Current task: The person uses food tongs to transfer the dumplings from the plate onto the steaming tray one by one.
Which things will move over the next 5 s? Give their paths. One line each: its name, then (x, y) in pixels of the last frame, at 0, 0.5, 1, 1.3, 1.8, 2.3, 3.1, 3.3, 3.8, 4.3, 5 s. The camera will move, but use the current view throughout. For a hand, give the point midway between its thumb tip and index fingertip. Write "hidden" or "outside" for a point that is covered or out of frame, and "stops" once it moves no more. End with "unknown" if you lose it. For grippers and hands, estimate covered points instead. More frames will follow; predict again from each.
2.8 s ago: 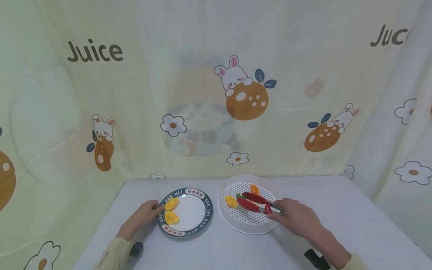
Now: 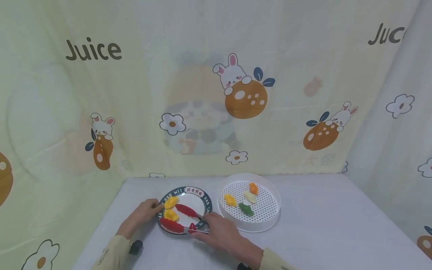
red-tipped metal food tongs: (188, 221) (188, 222) (188, 223) (188, 223) (192, 216) (197, 216) (223, 210) (229, 209) (249, 194) stops
yellow dumpling: (171, 215) (171, 215) (171, 215) (171, 215) (176, 209) (180, 208) (203, 201) (210, 199) (231, 183) (235, 187) (235, 189)
right hand: (205, 225) (204, 227) (204, 227) (204, 227) (208, 220) (213, 221) (237, 216) (244, 215) (262, 200) stops

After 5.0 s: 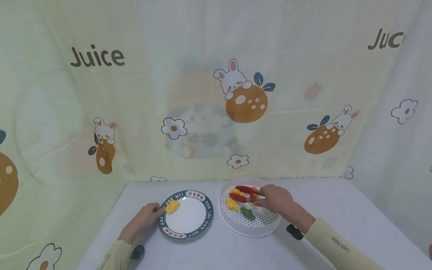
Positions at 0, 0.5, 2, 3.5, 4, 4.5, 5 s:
red-tipped metal food tongs: (250, 195) (255, 189) (210, 198) (190, 211) (191, 210) (197, 204) (207, 206)
yellow dumpling: (173, 206) (173, 206) (173, 206) (173, 206) (173, 207) (178, 201) (187, 199)
right hand: (263, 200) (271, 195) (225, 201) (206, 212) (207, 214) (213, 208) (223, 208)

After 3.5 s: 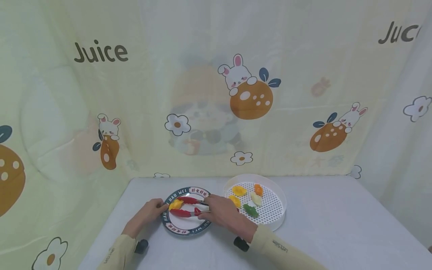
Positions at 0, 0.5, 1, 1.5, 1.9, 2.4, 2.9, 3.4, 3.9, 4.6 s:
red-tipped metal food tongs: (194, 208) (195, 207) (201, 202) (211, 203) (224, 201) (244, 199) (268, 198) (284, 206) (281, 206) (253, 194)
yellow dumpling: (175, 205) (176, 204) (182, 198) (191, 197) (202, 193) (222, 189) (245, 190) (264, 205) stops
right hand: (209, 210) (211, 211) (217, 205) (227, 206) (239, 206) (258, 204) (282, 202) (300, 206) (299, 206) (271, 201)

